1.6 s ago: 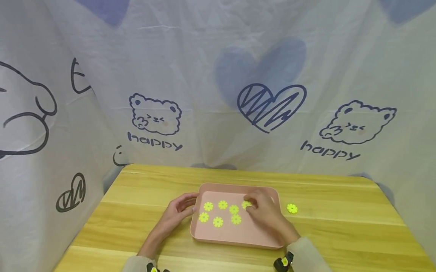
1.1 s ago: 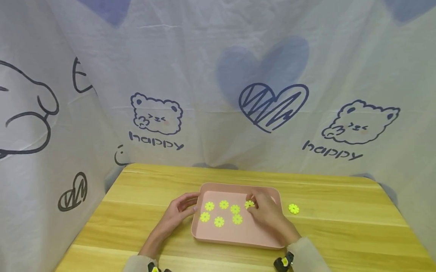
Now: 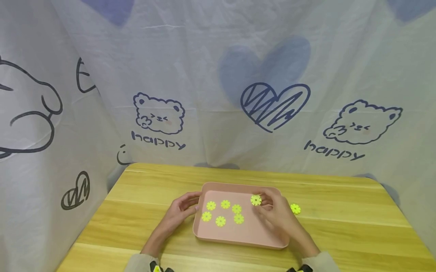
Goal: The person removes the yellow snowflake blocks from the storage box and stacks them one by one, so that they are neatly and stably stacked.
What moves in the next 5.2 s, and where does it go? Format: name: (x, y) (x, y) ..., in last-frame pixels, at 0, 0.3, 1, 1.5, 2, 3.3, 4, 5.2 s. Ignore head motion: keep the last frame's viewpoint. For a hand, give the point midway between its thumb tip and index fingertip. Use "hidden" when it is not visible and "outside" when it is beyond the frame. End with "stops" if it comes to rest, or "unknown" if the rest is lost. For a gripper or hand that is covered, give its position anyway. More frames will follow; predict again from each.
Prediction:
yellow snowflake block: (256, 199) (258, 201) (265, 201) (272, 203) (282, 201) (298, 204) (296, 207) (296, 208)
right hand: (251, 198) (253, 198) (260, 198) (267, 200) (275, 198) (291, 201) (290, 204) (289, 205)

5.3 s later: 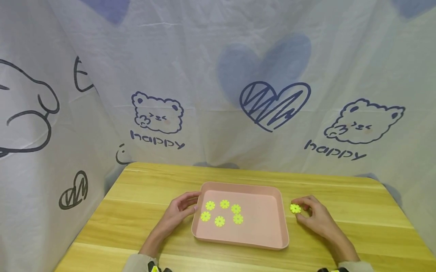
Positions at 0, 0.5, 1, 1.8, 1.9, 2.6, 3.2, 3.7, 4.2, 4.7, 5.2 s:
yellow snowflake block: (238, 218) (238, 218) (238, 218) (238, 218) (238, 218) (238, 218) (238, 218) (238, 220) (240, 218) (245, 211) (256, 210)
right hand: (288, 205) (288, 205) (292, 197) (273, 198) (269, 200) (249, 206) (237, 212) (235, 216) (238, 212) (242, 205) (252, 205)

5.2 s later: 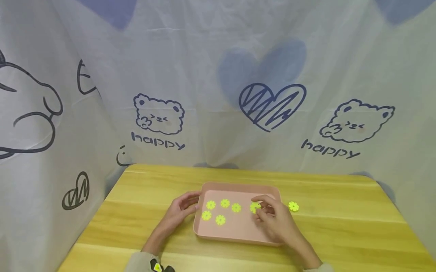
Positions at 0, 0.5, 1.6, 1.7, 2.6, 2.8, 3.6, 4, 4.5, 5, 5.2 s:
yellow snowflake block: (255, 208) (268, 205) (285, 199) (287, 199) (296, 201) (298, 202) (297, 203) stops
right hand: (252, 203) (261, 201) (279, 195) (281, 195) (289, 197) (291, 197) (291, 199) (290, 200) stops

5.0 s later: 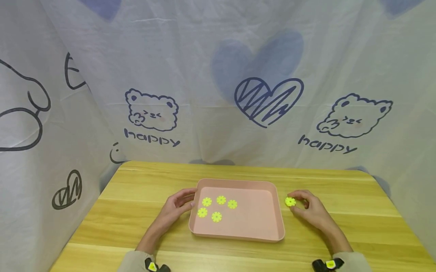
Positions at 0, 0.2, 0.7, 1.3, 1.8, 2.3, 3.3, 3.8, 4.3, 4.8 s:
right hand: (284, 197) (284, 197) (284, 197) (284, 197) (284, 197) (284, 197) (284, 198) (284, 198) (287, 195) (287, 187)

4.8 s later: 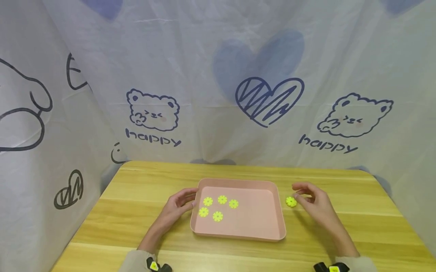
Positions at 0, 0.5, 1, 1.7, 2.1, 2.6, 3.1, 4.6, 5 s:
yellow snowflake block: (234, 204) (234, 204) (234, 204) (233, 204) (236, 205) (244, 201) (246, 200) (269, 195) (279, 194)
right hand: (288, 187) (265, 192) (242, 196) (231, 200) (234, 199) (240, 197) (244, 196) (265, 192) (274, 192)

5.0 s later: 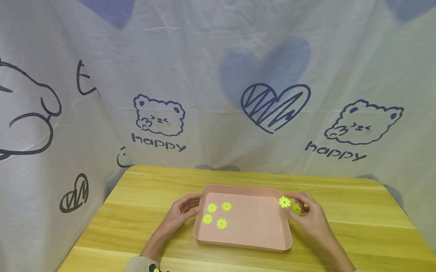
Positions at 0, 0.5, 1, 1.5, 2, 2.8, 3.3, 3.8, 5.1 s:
yellow snowflake block: (285, 202) (295, 201) (298, 204) (299, 207) (297, 209) (298, 209) (297, 208) (297, 209) hidden
right hand: (279, 199) (289, 197) (293, 200) (294, 203) (292, 204) (292, 205) (291, 205) (292, 205) (282, 195)

